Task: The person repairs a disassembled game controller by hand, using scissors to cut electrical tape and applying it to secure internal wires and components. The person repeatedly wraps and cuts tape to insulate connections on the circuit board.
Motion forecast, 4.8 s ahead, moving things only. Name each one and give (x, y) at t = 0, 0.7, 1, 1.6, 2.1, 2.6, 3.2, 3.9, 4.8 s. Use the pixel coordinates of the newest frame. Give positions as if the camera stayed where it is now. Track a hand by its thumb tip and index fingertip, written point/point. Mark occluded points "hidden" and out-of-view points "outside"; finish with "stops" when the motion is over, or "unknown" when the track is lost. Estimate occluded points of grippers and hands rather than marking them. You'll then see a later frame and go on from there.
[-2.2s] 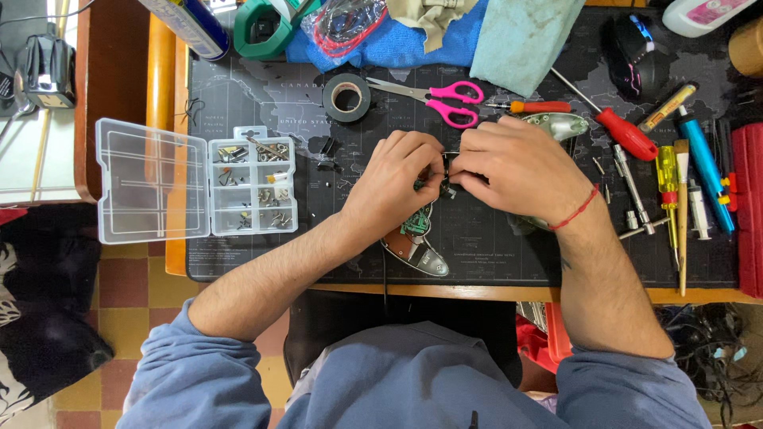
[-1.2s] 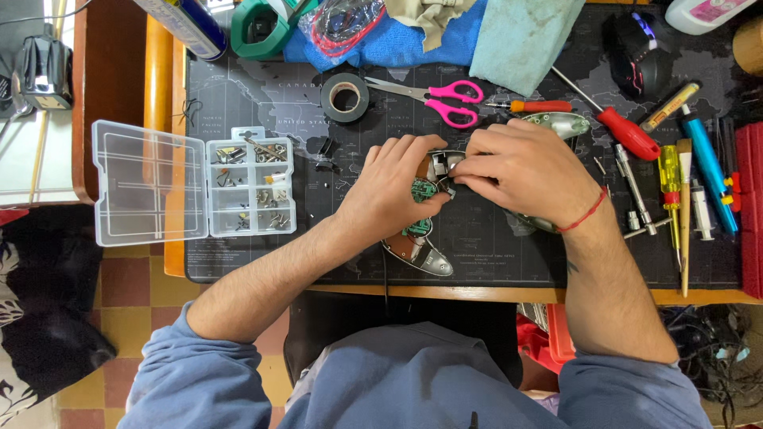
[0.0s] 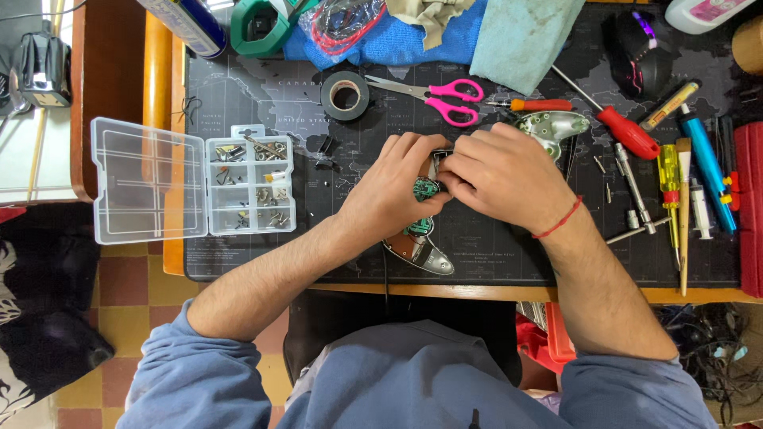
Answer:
left hand: (437, 197)/(445, 142) (438, 197)/(450, 137) (441, 199)/(453, 135) (441, 199)/(454, 136) (443, 203)/(454, 139) (443, 205)/(459, 136) (445, 203)/(458, 133) (442, 206)/(459, 129) (438, 204)/(452, 123)
right hand: (444, 169)/(456, 173) (456, 161)/(459, 165) (463, 166)/(466, 171) (455, 165)/(470, 172) (460, 162)/(469, 172) (456, 171)/(466, 178) (454, 166)/(466, 170) (456, 164)/(468, 174) (459, 158)/(467, 160)

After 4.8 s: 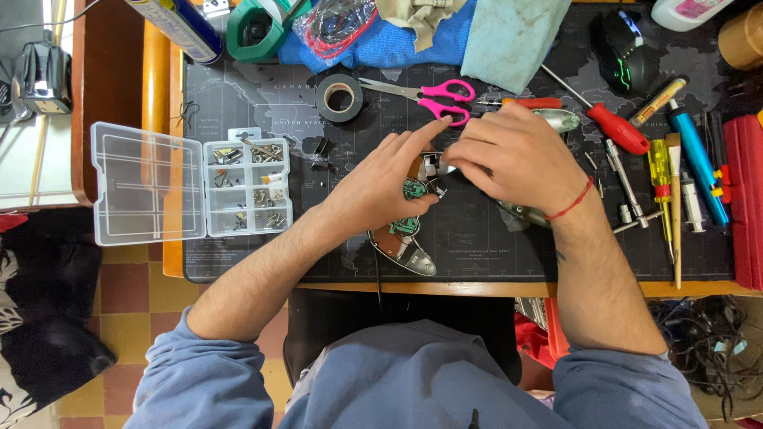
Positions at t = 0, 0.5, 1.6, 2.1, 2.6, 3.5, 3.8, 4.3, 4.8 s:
open game controller with circuit board: (407, 217) (407, 218) (404, 212) (408, 213) (408, 210) (404, 210) (404, 213) (419, 201) (422, 164)
black controller cable: (377, 272) (377, 272) (377, 272) (377, 272) (377, 272) (377, 272) (377, 266) (381, 259) (310, 266)
left hand: (431, 203)/(443, 122) (435, 204)/(451, 125) (425, 187)/(429, 130) (431, 182)/(436, 128) (434, 185)/(432, 117) (371, 277)/(365, 275) (383, 269)/(374, 256) (378, 245)/(383, 245) (355, 160)/(363, 162)
right hand: (450, 157)/(458, 158) (445, 162)/(453, 171) (447, 163)/(442, 161) (445, 154)/(439, 150) (443, 161)/(435, 152) (433, 175)/(418, 157) (433, 168)/(418, 151) (455, 159)/(449, 140) (486, 171)/(488, 134)

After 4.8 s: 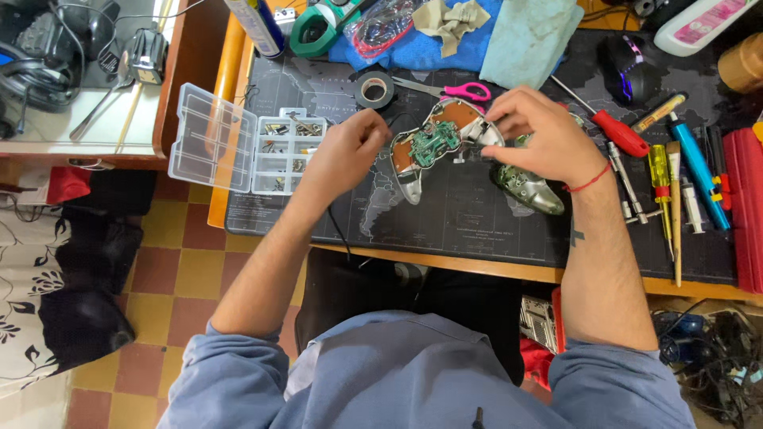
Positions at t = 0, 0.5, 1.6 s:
black controller cable: (333, 217) (330, 199) (358, 181)
left hand: (380, 133)/(387, 137) (393, 122)/(393, 129) (444, 176)/(444, 172)
right hand: (491, 151)/(494, 118) (472, 174)/(479, 157) (474, 184)/(483, 159)

